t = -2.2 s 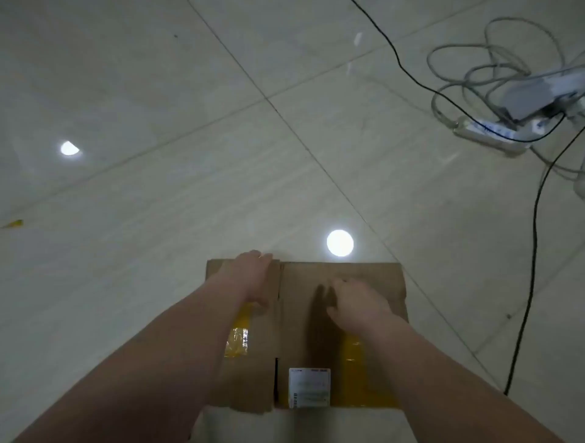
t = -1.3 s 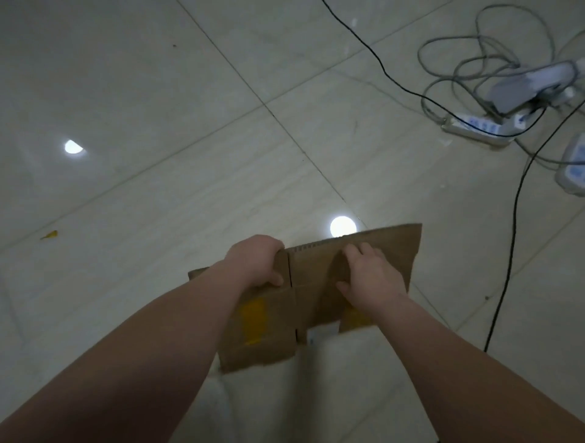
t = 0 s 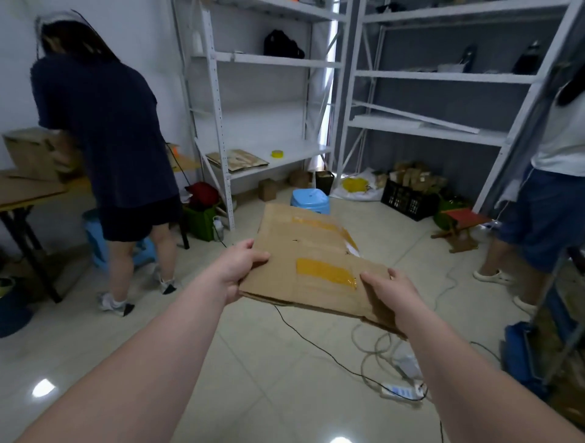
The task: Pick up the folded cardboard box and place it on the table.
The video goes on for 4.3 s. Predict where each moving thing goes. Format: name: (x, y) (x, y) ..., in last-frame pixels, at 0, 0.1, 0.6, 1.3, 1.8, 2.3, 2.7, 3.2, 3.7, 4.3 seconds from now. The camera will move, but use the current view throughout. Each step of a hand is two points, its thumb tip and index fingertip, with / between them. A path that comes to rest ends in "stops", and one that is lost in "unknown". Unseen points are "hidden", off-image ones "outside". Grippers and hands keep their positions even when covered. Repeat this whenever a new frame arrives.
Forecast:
brown cardboard box with yellow tape strips: (311, 265) (323, 248) (369, 182) (345, 153) (330, 143) (317, 117) (308, 117) (277, 116) (264, 113) (274, 111)
left hand: (268, 257)/(270, 244) (284, 234)/(289, 228) (334, 152)/(340, 156) (319, 122)/(325, 135) (316, 127)/(307, 128) (329, 142)/(320, 129) (305, 127)/(307, 119) (272, 119)/(273, 119) (259, 105)/(258, 105) (267, 104)/(268, 106)
right hand: (360, 269)/(382, 265) (364, 252)/(386, 245) (391, 179)/(390, 190) (362, 156)/(360, 156) (349, 140)/(348, 145) (335, 120)/(333, 127) (325, 114)/(323, 118) (289, 104)/(285, 112) (278, 110)/(278, 115) (287, 111)/(289, 118)

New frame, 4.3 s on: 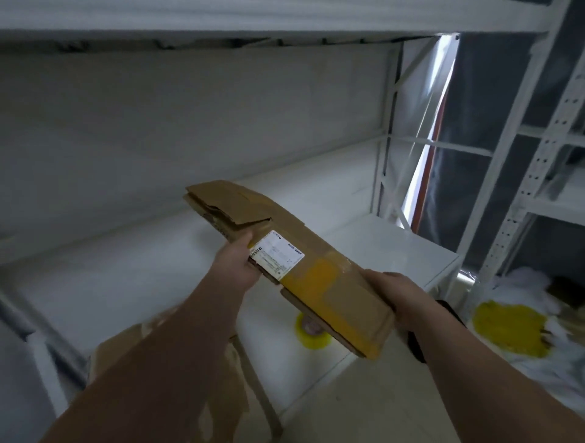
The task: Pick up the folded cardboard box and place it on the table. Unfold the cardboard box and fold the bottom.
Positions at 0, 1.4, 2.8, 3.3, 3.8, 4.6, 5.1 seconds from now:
brown cardboard box with yellow tape strips: (292, 260) (314, 220) (267, 309) (271, 337) (282, 363) (252, 334) (257, 334)
left hand: (258, 232)/(264, 234) (303, 219)/(298, 220) (263, 314)/(264, 305) (238, 357)/(226, 354) (267, 331)/(270, 342) (239, 349)/(243, 339) (243, 352)/(241, 337)
right hand: (356, 265)/(364, 282) (348, 213)/(349, 207) (314, 291)/(318, 279) (328, 309)/(333, 297) (308, 354)/(305, 350) (280, 364)/(275, 337) (310, 339)/(298, 320)

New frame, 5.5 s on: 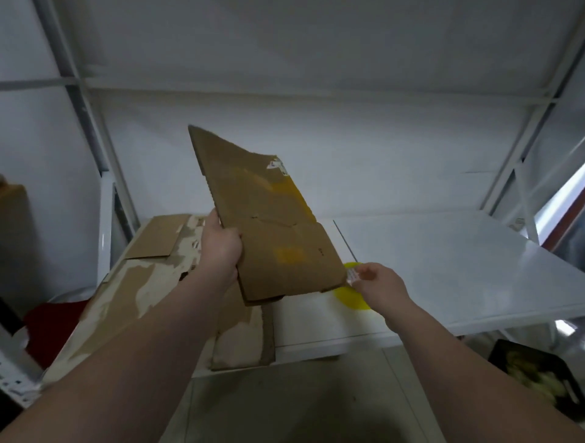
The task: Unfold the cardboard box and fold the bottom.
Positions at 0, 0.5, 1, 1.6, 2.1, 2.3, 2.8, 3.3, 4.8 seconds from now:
brown cardboard box with yellow tape strips: (267, 224) (269, 225) (286, 234) (325, 236) (329, 288) (327, 289) (319, 275) (332, 272) (324, 271)
yellow tape roll: (355, 286) (358, 278) (398, 283) (414, 280) stops
left hand: (232, 231)/(234, 204) (245, 237)/(250, 211) (258, 243)/(260, 220) (302, 214)/(317, 185) (342, 265)/(350, 240) (324, 264)/(340, 239) (287, 242)/(292, 228) (308, 258)/(308, 231) (299, 250)/(273, 219)
right hand: (355, 279)/(351, 275) (337, 299)/(329, 291) (375, 301)/(367, 290) (333, 213)/(326, 226) (358, 238)/(360, 245) (356, 256)/(369, 249) (354, 263)/(351, 220) (372, 252)/(369, 227) (314, 237)/(321, 250)

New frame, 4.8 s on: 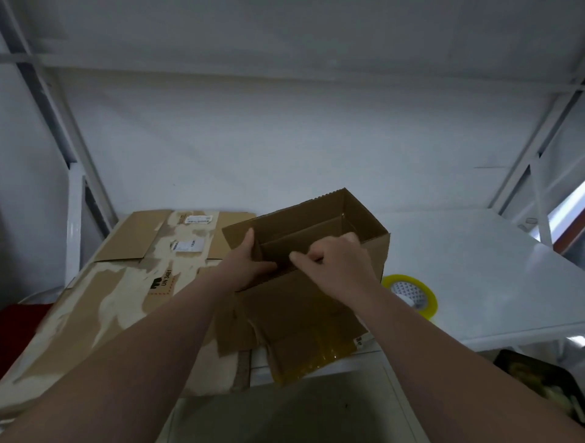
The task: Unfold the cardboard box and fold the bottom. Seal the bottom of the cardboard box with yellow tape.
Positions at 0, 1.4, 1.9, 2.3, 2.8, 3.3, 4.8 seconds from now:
brown cardboard box with yellow tape strips: (306, 288) (319, 287) (319, 292) (319, 300) (320, 315) (322, 320) (322, 325)
yellow tape roll: (409, 298) (409, 298) (409, 298) (409, 298) (409, 298) (409, 298) (341, 264)
left hand: (279, 261)/(252, 223) (303, 254)/(302, 208) (311, 238)/(303, 218) (299, 264)/(303, 256) (280, 265)/(283, 259) (325, 320)/(316, 274) (329, 313)/(316, 279)
right hand: (293, 250)/(303, 264) (357, 272)/(354, 243) (336, 266)/(349, 283) (346, 278)/(374, 247) (375, 277)/(377, 270) (375, 285)/(374, 275) (342, 246)/(339, 251)

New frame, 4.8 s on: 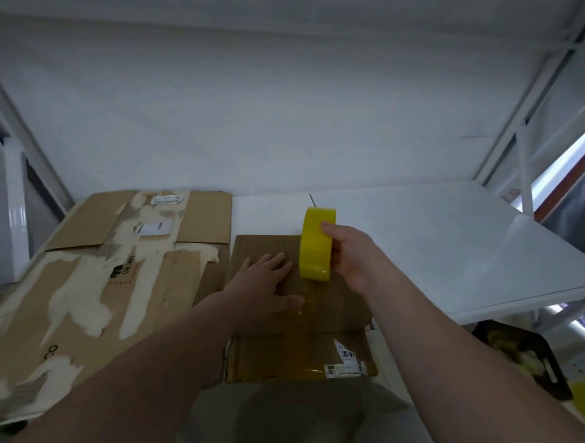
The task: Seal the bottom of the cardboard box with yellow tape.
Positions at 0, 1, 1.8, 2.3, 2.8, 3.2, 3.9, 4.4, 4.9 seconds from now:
yellow tape roll: (317, 244) (306, 248) (307, 245) (300, 235) (301, 236) (285, 237) (261, 233) (280, 237) (281, 239)
left hand: (306, 297)/(293, 260) (279, 272)/(278, 266) (258, 269)/(266, 254) (250, 251)/(256, 251) (269, 241)/(267, 249) (217, 227)/(226, 240) (216, 257)/(211, 261) (227, 265)/(236, 278) (220, 274)/(233, 268)
right hand: (319, 223)/(317, 229) (329, 228)/(320, 246) (318, 252)/(326, 247) (313, 244)/(322, 236) (313, 244)/(324, 236) (303, 244)/(314, 234) (281, 238)/(291, 221) (299, 241)/(307, 228) (298, 244)/(307, 228)

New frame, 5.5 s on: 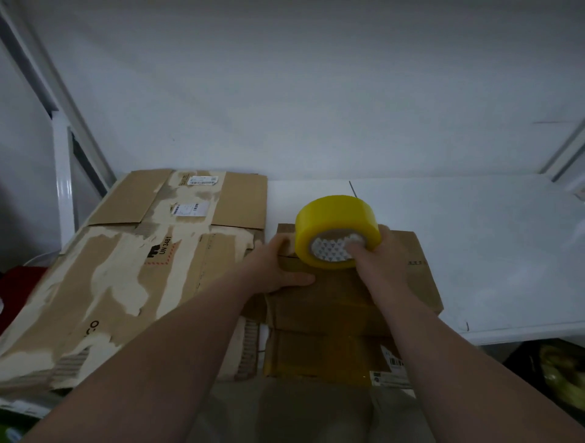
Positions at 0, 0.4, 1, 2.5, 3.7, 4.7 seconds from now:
brown cardboard box with yellow tape strips: (347, 301) (350, 303) (355, 303) (364, 300) (353, 228) (333, 214)
yellow tape roll: (336, 232) (401, 237) (405, 239) (453, 296) (423, 310) (312, 292)
left hand: (320, 278)/(297, 236) (317, 277)/(295, 234) (337, 290)/(334, 232) (345, 272)/(287, 235) (375, 273)/(405, 248) (332, 263)/(324, 261)
right hand: (347, 237)/(357, 229) (414, 237)/(421, 233) (424, 237)/(429, 231) (470, 290)/(462, 259) (422, 296)/(444, 277) (336, 234)/(333, 212)

